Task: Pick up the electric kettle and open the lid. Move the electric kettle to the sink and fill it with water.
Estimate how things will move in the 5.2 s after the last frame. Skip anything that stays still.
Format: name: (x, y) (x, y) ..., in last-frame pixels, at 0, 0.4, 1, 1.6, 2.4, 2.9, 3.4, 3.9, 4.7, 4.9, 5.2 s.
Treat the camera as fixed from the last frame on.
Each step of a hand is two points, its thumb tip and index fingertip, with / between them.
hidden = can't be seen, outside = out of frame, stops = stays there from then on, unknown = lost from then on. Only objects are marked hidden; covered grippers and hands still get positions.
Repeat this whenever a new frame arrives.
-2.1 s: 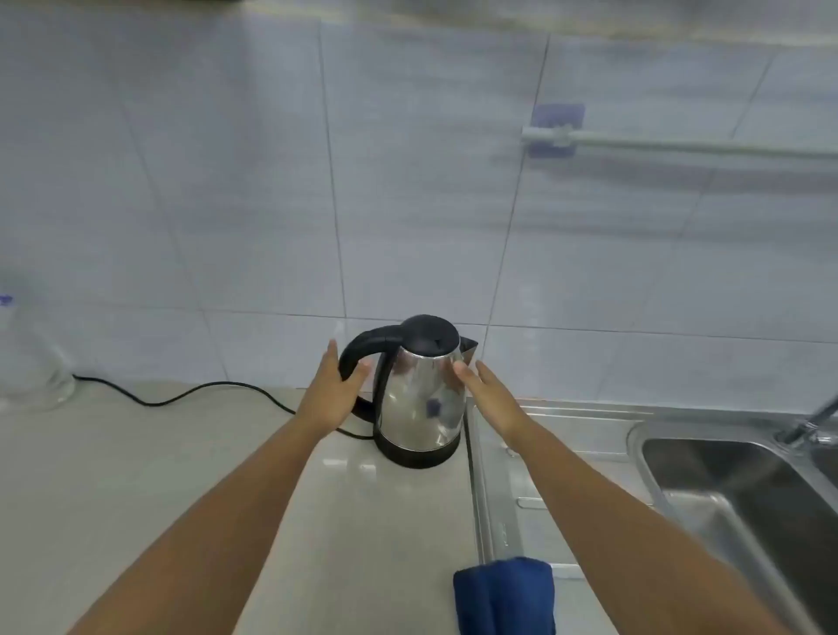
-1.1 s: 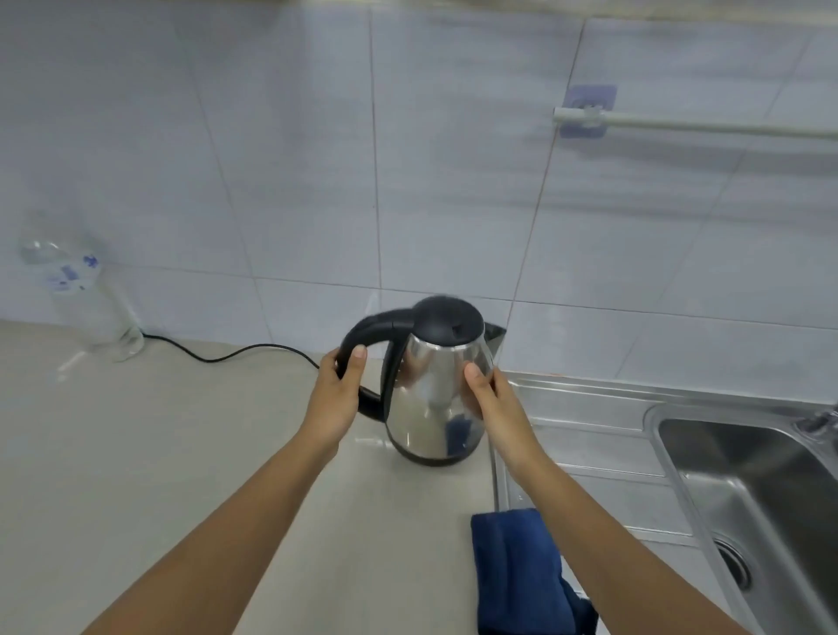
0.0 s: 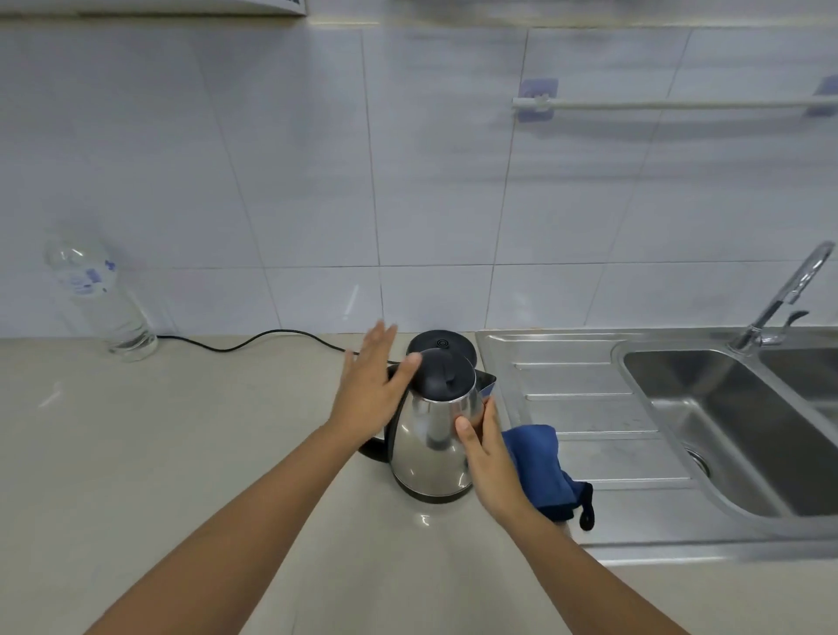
stainless steel electric kettle: (435, 431) (437, 432) (436, 430) (433, 429) (431, 432) (428, 431) (427, 426) (486, 381) (775, 387) (797, 389) (786, 378)
left hand: (413, 353)/(393, 323) (464, 364)/(446, 334) (450, 359)/(446, 319) (469, 376)/(450, 309) (375, 352)/(340, 309) (382, 383)/(333, 342) (391, 386)/(380, 385) (446, 324)/(434, 329) (742, 326)/(712, 341) (764, 335)/(730, 347) (754, 329)/(721, 344)
right hand: (458, 415)/(489, 388) (464, 412)/(494, 388) (463, 414)/(492, 392) (463, 416)/(492, 389) (462, 419)/(491, 393) (463, 419)/(492, 393) (459, 418)/(488, 394) (514, 368)/(547, 346) (833, 370)/(834, 360) outside (832, 360)/(832, 349)

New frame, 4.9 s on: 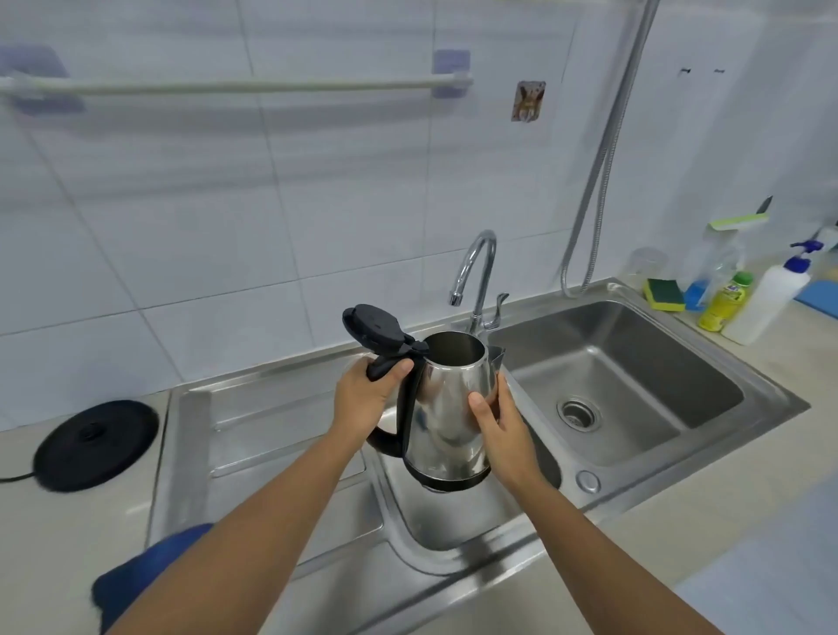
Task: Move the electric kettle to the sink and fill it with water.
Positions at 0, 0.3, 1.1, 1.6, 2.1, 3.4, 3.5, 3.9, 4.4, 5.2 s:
stainless steel electric kettle: (446, 411) (453, 391) (457, 370) (454, 371) (453, 375) stops
left hand: (407, 359)/(392, 373) (416, 344)/(400, 362) (420, 334)/(407, 338) (415, 335)/(405, 337) (414, 340)/(408, 339) (408, 337)/(400, 337) (408, 336)/(400, 337) stops
right hand: (473, 390)/(497, 365) (477, 369)/(494, 347) (494, 312)/(509, 290) (493, 319)/(504, 289) (497, 325)/(505, 295) (501, 335)/(508, 303) (496, 334)/(508, 304) (484, 336)/(471, 335) (481, 334)/(469, 343) (474, 329)/(461, 340)

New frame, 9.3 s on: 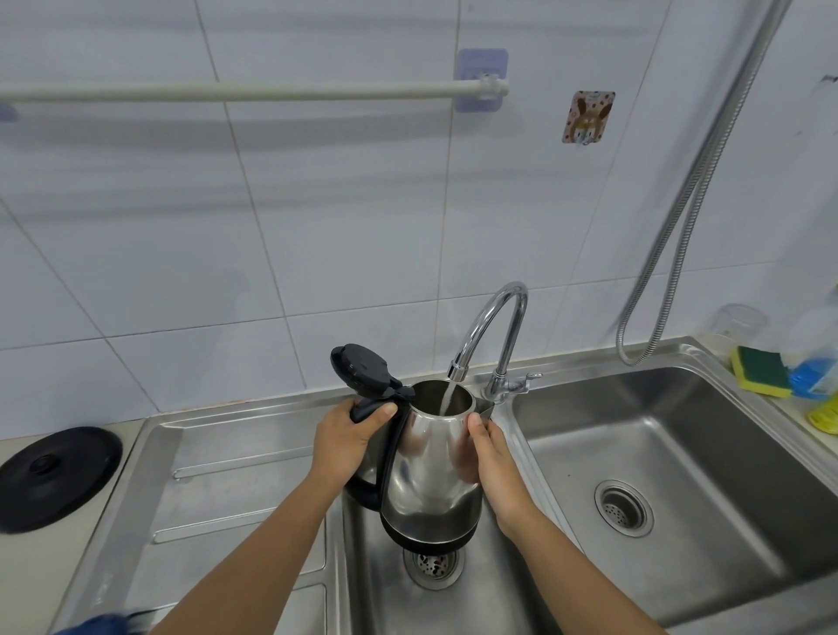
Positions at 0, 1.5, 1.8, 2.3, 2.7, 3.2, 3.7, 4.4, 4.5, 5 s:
stainless steel electric kettle: (432, 466) (433, 447) (432, 447) (431, 448) (430, 448) (433, 449) stops
left hand: (390, 403)/(379, 407) (389, 384)/(379, 399) (387, 384)/(377, 399) (387, 384)/(376, 400) (386, 384)/(374, 402) (390, 383)/(379, 401) (397, 383)/(383, 401) (396, 393)/(385, 399) stops
right hand: (472, 417)/(460, 420) (469, 406)/(461, 410) (470, 406)/(462, 409) (470, 406)/(461, 411) (470, 406)/(461, 411) (472, 405)/(463, 412) (479, 406)/(469, 409) (477, 413)/(464, 411) (496, 401)/(496, 391) (505, 385)/(536, 354)

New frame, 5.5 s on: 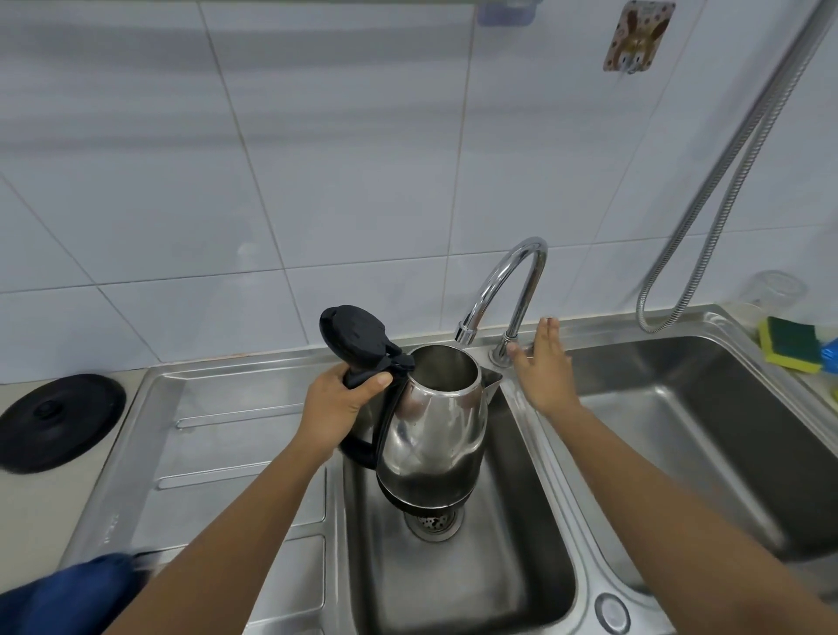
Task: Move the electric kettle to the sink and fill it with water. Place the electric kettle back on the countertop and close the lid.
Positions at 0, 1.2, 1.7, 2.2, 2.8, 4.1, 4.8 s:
stainless steel electric kettle: (433, 428) outside outside outside outside outside outside
chrome faucet lever: (529, 347) (538, 332) stops
left hand: (385, 373)/(376, 377) outside outside outside outside outside outside
right hand: (512, 342)/(545, 320) (185, 521)/(160, 571) outside outside outside outside outside

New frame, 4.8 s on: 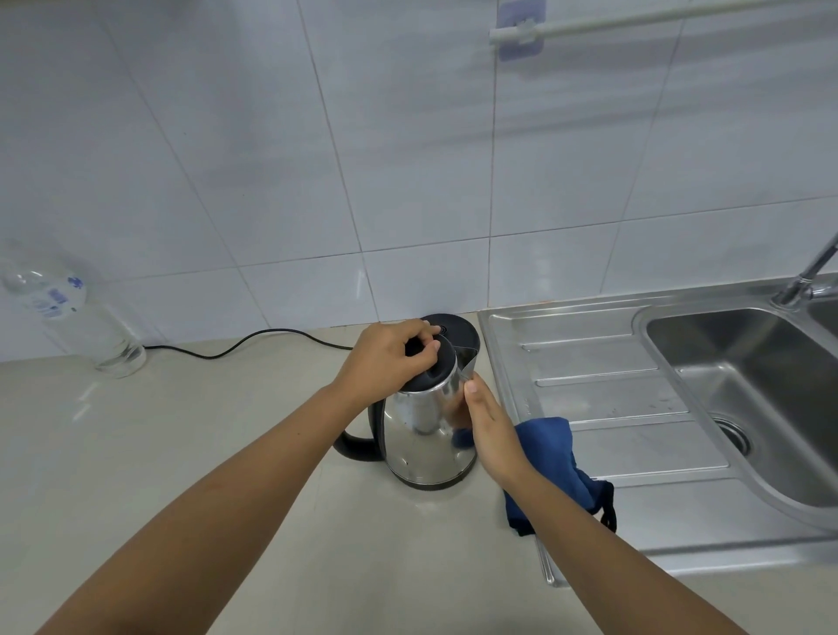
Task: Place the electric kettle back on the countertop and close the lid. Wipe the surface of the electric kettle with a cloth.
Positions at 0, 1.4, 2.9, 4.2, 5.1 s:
stainless steel electric kettle: (428, 419) (429, 418) (414, 400) stops
blue cloth: (555, 469) (541, 468) (432, 438) (471, 411) (437, 457)
left hand: (434, 347)/(431, 356) (367, 365)/(368, 374) (367, 363)/(363, 390) (364, 353)/(361, 371) (369, 355)/(360, 380)
right hand: (469, 379)/(453, 368) (507, 474)/(540, 425) (391, 452)/(416, 419) (472, 384)/(474, 381) (410, 461)/(442, 428)

